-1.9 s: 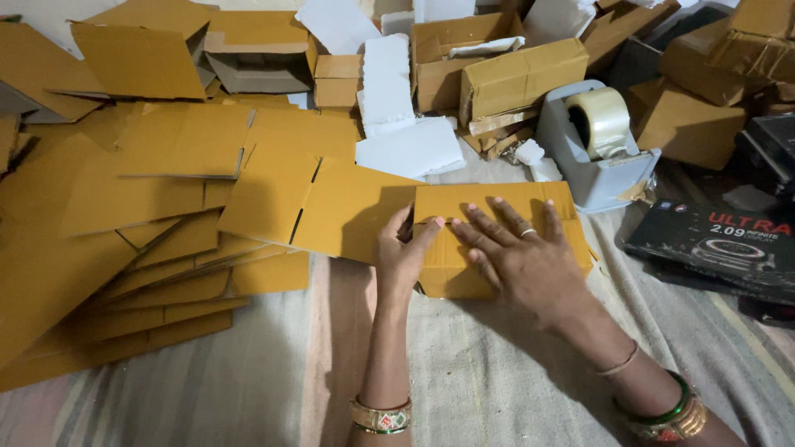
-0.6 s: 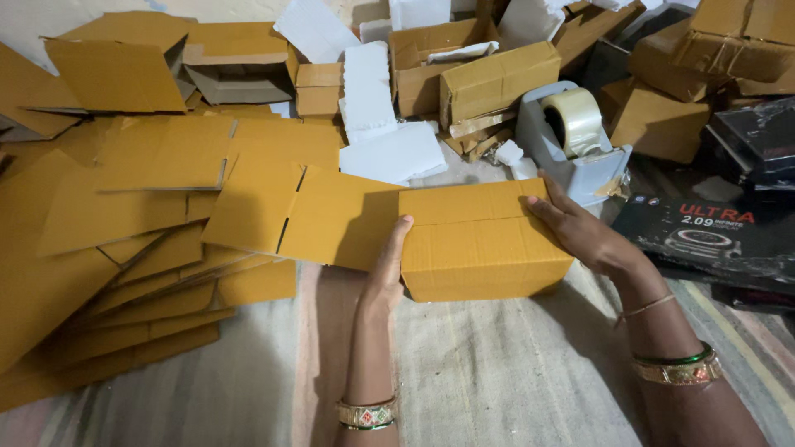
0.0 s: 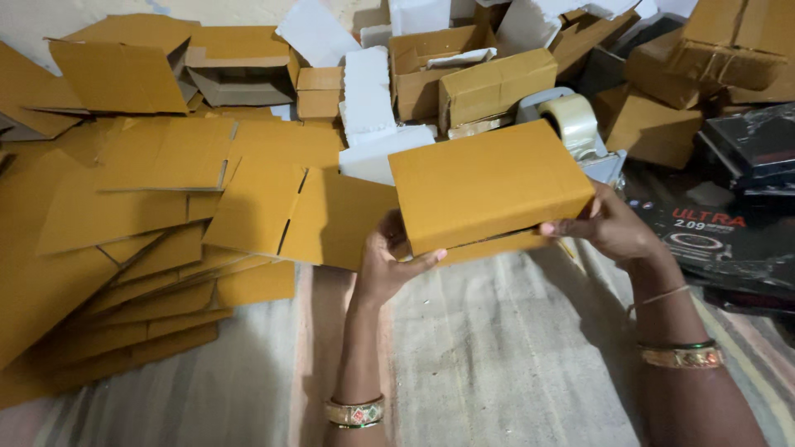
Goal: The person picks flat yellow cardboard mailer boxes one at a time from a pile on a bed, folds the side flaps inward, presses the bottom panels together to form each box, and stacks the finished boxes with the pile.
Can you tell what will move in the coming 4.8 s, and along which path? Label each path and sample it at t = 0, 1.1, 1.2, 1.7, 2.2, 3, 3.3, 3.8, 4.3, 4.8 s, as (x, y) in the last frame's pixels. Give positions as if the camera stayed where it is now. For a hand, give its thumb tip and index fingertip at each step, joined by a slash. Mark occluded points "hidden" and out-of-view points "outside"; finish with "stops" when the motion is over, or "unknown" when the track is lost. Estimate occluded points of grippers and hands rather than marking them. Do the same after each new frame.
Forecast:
yellow cardboard mailer box: (489, 190) (481, 249) (481, 248) (481, 250) (474, 262) (465, 259) (465, 253) (466, 248) (460, 247) (456, 234)
left hand: (437, 254)/(422, 219) (427, 266)/(421, 255) (428, 266)/(416, 250) (432, 271)/(398, 214) (419, 267)/(407, 266) (418, 284)/(387, 236) (420, 282)/(386, 232) (421, 271)/(387, 214) (417, 272)/(395, 221) (485, 289)/(446, 190)
right hand: (546, 228)/(539, 188) (535, 241)/(526, 218) (531, 241)/(525, 209) (533, 247)/(536, 173) (522, 240)/(519, 226) (499, 217)/(504, 204) (500, 211)/(500, 202) (517, 197)/(504, 168) (509, 194)/(496, 179) (499, 187)/(488, 173)

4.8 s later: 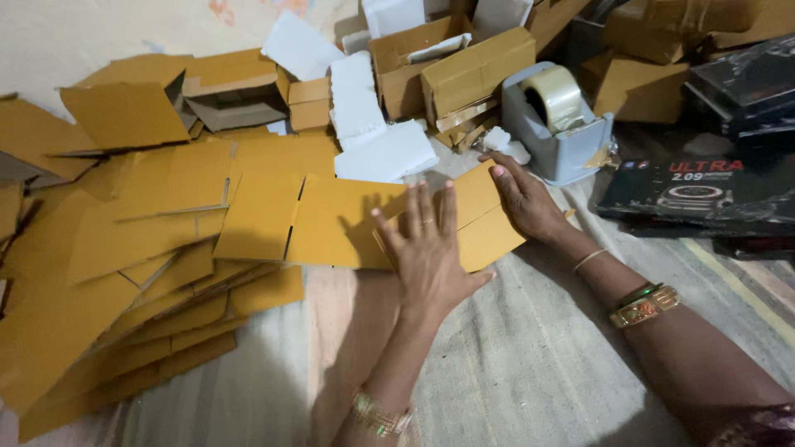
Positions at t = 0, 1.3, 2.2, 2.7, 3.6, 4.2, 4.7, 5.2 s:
yellow cardboard mailer box: (460, 223) (451, 228) (442, 236) (448, 226) (461, 236) (465, 237) (469, 232) (487, 241)
left hand: (495, 274)/(442, 180) (456, 281)/(400, 199) (519, 243)/(478, 154) (487, 270)/(423, 183) (428, 250)/(418, 236) (433, 256)/(420, 241) (432, 251)/(422, 234) (466, 270)/(433, 235)
right hand: (496, 171)/(485, 159) (489, 170)/(480, 155) (492, 180)/(486, 149) (491, 176)/(481, 161) (472, 196)/(467, 154) (504, 166)/(504, 138) (441, 236)/(422, 201) (505, 164)/(498, 172)

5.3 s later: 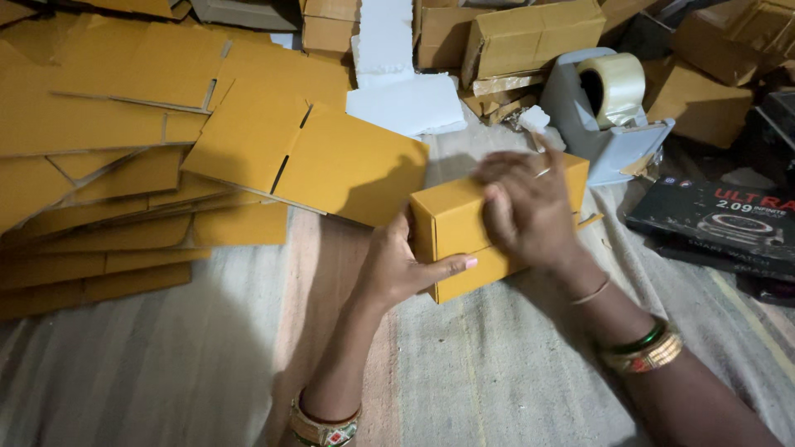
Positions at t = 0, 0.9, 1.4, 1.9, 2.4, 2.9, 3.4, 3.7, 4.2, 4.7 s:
yellow cardboard mailer box: (497, 223) (525, 223) (481, 226) (455, 226) (441, 229) (461, 228) (465, 225) (472, 232) (472, 251) (476, 239)
left hand: (470, 260)/(439, 209) (464, 241)/(484, 232) (420, 263)/(438, 213) (506, 273)/(460, 175) (517, 250)/(481, 160) (465, 281)/(408, 187) (422, 240)/(380, 203) (433, 253)/(408, 215) (444, 267)/(418, 221) (452, 261)/(407, 202)
right hand: (490, 186)/(480, 179) (603, 130)/(550, 129) (526, 179)/(516, 167) (506, 179)/(495, 172) (494, 180)/(480, 166) (501, 175)/(491, 163) (513, 169)/(498, 156) (512, 179)/(513, 138) (476, 192)/(469, 151) (524, 156)/(496, 168)

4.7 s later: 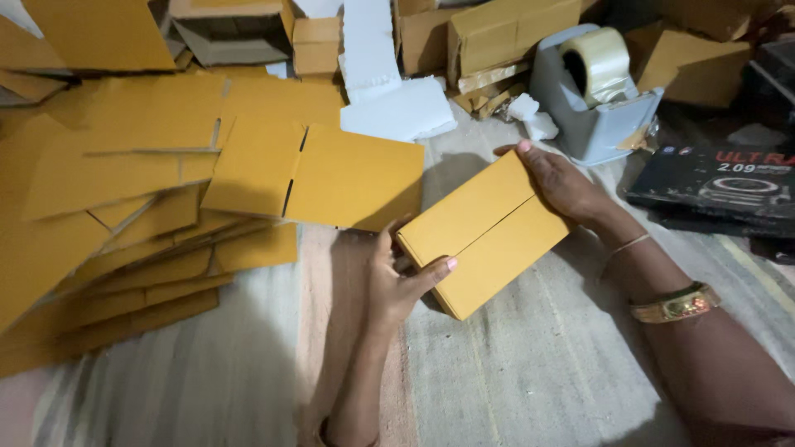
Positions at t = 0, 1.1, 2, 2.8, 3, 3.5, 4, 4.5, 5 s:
yellow cardboard mailer box: (484, 233) (461, 218) hidden hidden hidden hidden hidden hidden hidden
yellow cardboard mailer box: (316, 174) (316, 174) (316, 174) (337, 147) (400, 137) (452, 149) (476, 175) (477, 189) (477, 190)
left hand: (460, 258)/(412, 206) (483, 275)/(415, 183) outside (362, 190)/(356, 184) (428, 197)/(432, 196) (346, 196)/(319, 181) (410, 198)/(364, 156) (435, 197)/(359, 150) (449, 245)/(454, 223)
right hand: (522, 144)/(499, 159) (496, 156)/(489, 159) (518, 138)/(513, 146) (518, 159)/(502, 157) (512, 162)/(513, 128) (570, 133)/(575, 97) (602, 118)/(559, 105) (613, 127)/(559, 142) (576, 148)/(533, 167)

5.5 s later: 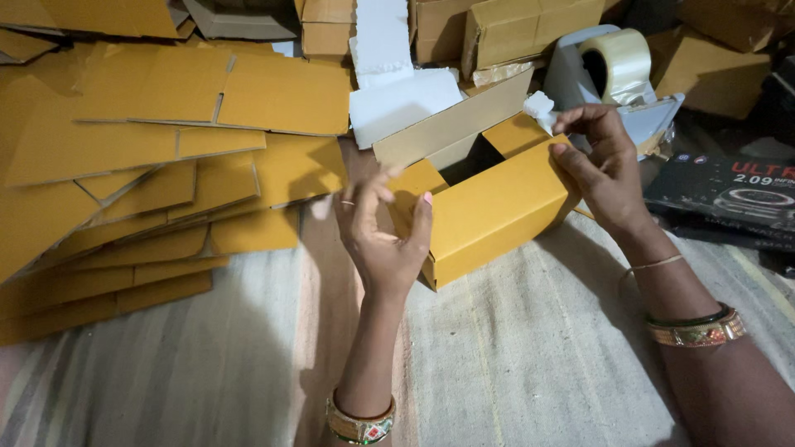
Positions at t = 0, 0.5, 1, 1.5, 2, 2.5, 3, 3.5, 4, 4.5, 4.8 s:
yellow cardboard mailer box: (482, 189) (485, 195) (487, 199) (482, 200) (490, 199) (485, 203) (482, 203) (488, 198) (491, 176) (468, 200) (472, 203)
left hand: (424, 201)/(393, 188) (436, 209)/(407, 164) (429, 204)/(420, 202) (431, 199)/(409, 161) (429, 208)/(422, 173) (433, 208)/(427, 170) (432, 210)/(390, 170) (430, 208)/(436, 224) (455, 227)/(426, 177) (425, 270)/(423, 239) (446, 251)/(443, 244)
right hand: (556, 147)/(565, 120) (567, 162)/(559, 79) (546, 148)/(532, 134) (529, 154)/(520, 124) (453, 210)/(437, 169) (524, 156)/(516, 118) (492, 171)/(477, 128) (541, 146)/(559, 122) (566, 160)/(552, 117) (558, 205)/(533, 179) (546, 191)/(535, 194)

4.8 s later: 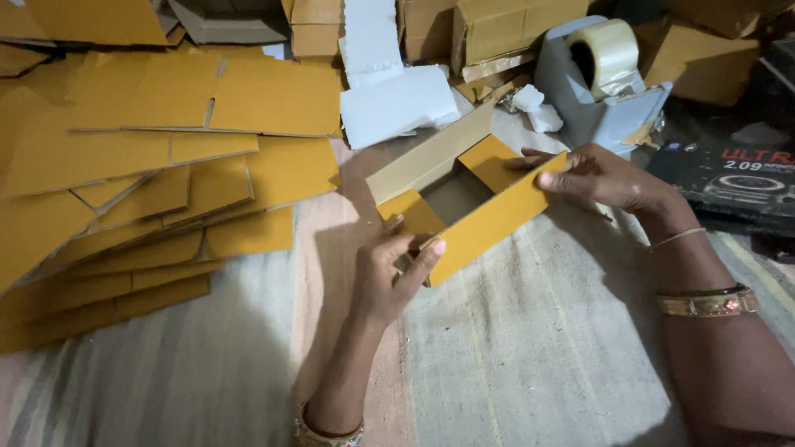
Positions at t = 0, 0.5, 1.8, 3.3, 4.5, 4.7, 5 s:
yellow cardboard mailer box: (467, 199) (468, 203) (473, 209) (437, 204) (457, 199) (464, 199) (470, 200)
left hand: (442, 248)/(439, 241) (425, 234)/(361, 186) (431, 250)/(397, 210) (522, 221)/(487, 123) (401, 200)/(365, 183) (427, 213)/(408, 189) (440, 221)/(425, 193)
right hand: (540, 185)/(530, 188) (522, 175)/(529, 111) (517, 153)/(514, 153) (500, 151)/(488, 127) (516, 146)/(501, 124) (523, 146)/(507, 125) (529, 141)/(512, 120)

